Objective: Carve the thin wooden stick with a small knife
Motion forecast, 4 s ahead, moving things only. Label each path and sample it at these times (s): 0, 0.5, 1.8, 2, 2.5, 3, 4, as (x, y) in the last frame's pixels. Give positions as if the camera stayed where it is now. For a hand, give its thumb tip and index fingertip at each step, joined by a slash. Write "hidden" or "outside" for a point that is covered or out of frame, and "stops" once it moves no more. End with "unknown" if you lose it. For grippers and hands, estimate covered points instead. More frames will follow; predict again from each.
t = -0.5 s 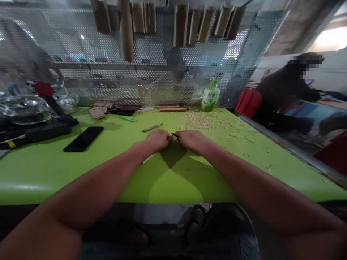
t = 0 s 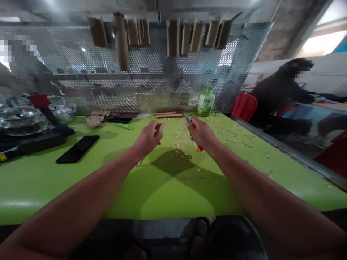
thin wooden stick: (150, 144) (159, 132) (152, 133) (151, 134) (150, 139) stops
small red-handled utility knife: (194, 134) (189, 130) (183, 137) stops
left hand: (163, 131)/(163, 130) (169, 128)/(170, 126) (172, 131)/(168, 129) (176, 136)/(167, 131) (177, 135)/(167, 134) (173, 132)/(166, 131) (176, 132)/(167, 132)
right hand: (188, 124)/(188, 128) (185, 125)/(180, 131) (171, 137)/(180, 140) (173, 138)/(179, 142) (174, 135)/(178, 139) stops

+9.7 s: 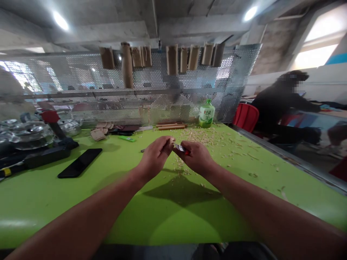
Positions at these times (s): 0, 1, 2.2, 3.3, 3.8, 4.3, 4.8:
thin wooden stick: (162, 149) (156, 149) (155, 156) (153, 154) (153, 153) (154, 156) (162, 151)
left hand: (173, 145)/(174, 142) (174, 147)/(175, 143) (181, 150)/(170, 151) (181, 153)/(171, 149) (181, 152)/(171, 150) (180, 150)/(171, 151) (178, 147)/(171, 149)
right hand: (175, 150)/(187, 155) (175, 150)/(186, 157) (181, 145)/(183, 151) (180, 153)/(183, 156) (179, 153)/(183, 157) (181, 149)/(182, 153) (179, 145)/(183, 150)

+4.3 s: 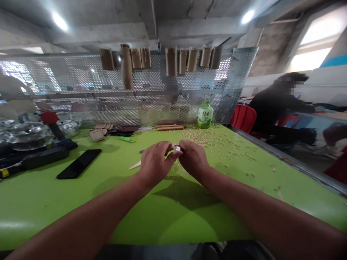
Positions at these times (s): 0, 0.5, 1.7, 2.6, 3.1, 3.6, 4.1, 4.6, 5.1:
thin wooden stick: (153, 157) (162, 152) (160, 145) stops
small red-handled utility knife: (184, 152) (183, 149) (187, 148) (184, 148) (184, 149) (183, 145) (187, 141) (187, 148) (185, 146)
left hand: (179, 150)/(170, 151) (177, 148)/(170, 150) (167, 139)/(171, 140) (168, 141)/(169, 138) (170, 142)/(171, 137) (169, 142)/(170, 138) (166, 140)/(166, 147) (163, 136)/(164, 147) (170, 142)/(165, 147)
right hand: (180, 149)/(181, 154) (178, 145)/(182, 151) (176, 144)/(184, 150) (175, 146)/(180, 150) (174, 148)/(181, 154) (173, 146)/(183, 151) (182, 143)/(184, 143) (176, 144)/(179, 146) (180, 143)/(183, 151)

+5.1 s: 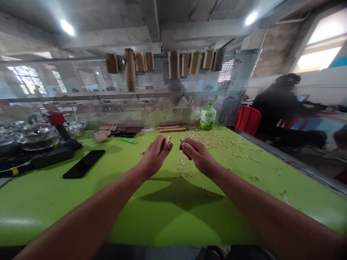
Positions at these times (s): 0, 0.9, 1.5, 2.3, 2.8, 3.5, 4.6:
thin wooden stick: (162, 146) (162, 150) (162, 150) (154, 156) stops
small red-handled utility knife: (188, 148) (186, 152) stops
left hand: (173, 144)/(167, 149) (176, 148)/(174, 147) (176, 149)/(173, 148) (178, 151)/(170, 153) stops
right hand: (183, 145)/(185, 153) (177, 151)/(186, 159) (177, 152)/(186, 159) (177, 155)/(183, 162) (178, 156)/(183, 162) (178, 157)/(181, 161) (176, 153)/(181, 159)

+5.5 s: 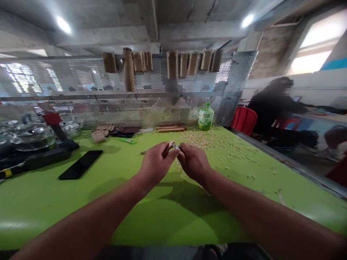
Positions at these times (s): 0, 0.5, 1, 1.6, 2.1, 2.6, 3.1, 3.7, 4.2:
thin wooden stick: (163, 153) (162, 149) (162, 147) (157, 149) (152, 150) (152, 155) (154, 155) (159, 145) (160, 164)
small red-handled utility knife: (183, 152) (183, 151) (185, 149) (183, 151) (183, 151) (183, 153) (183, 151) (187, 145) (192, 159)
left hand: (178, 149)/(171, 155) (173, 145)/(172, 151) (170, 143)/(172, 141) (171, 144)/(172, 140) (173, 146)/(171, 141) (177, 149)/(169, 151) (175, 145)/(171, 146) (168, 144)/(166, 141) (164, 166)/(171, 168)
right hand: (174, 150)/(180, 156) (176, 147)/(180, 154) (179, 146)/(184, 155) (176, 150)/(185, 157) (176, 150)/(184, 157) (175, 153)/(180, 158) (174, 148)/(180, 153) (178, 144)/(185, 145) (179, 152)/(184, 156)

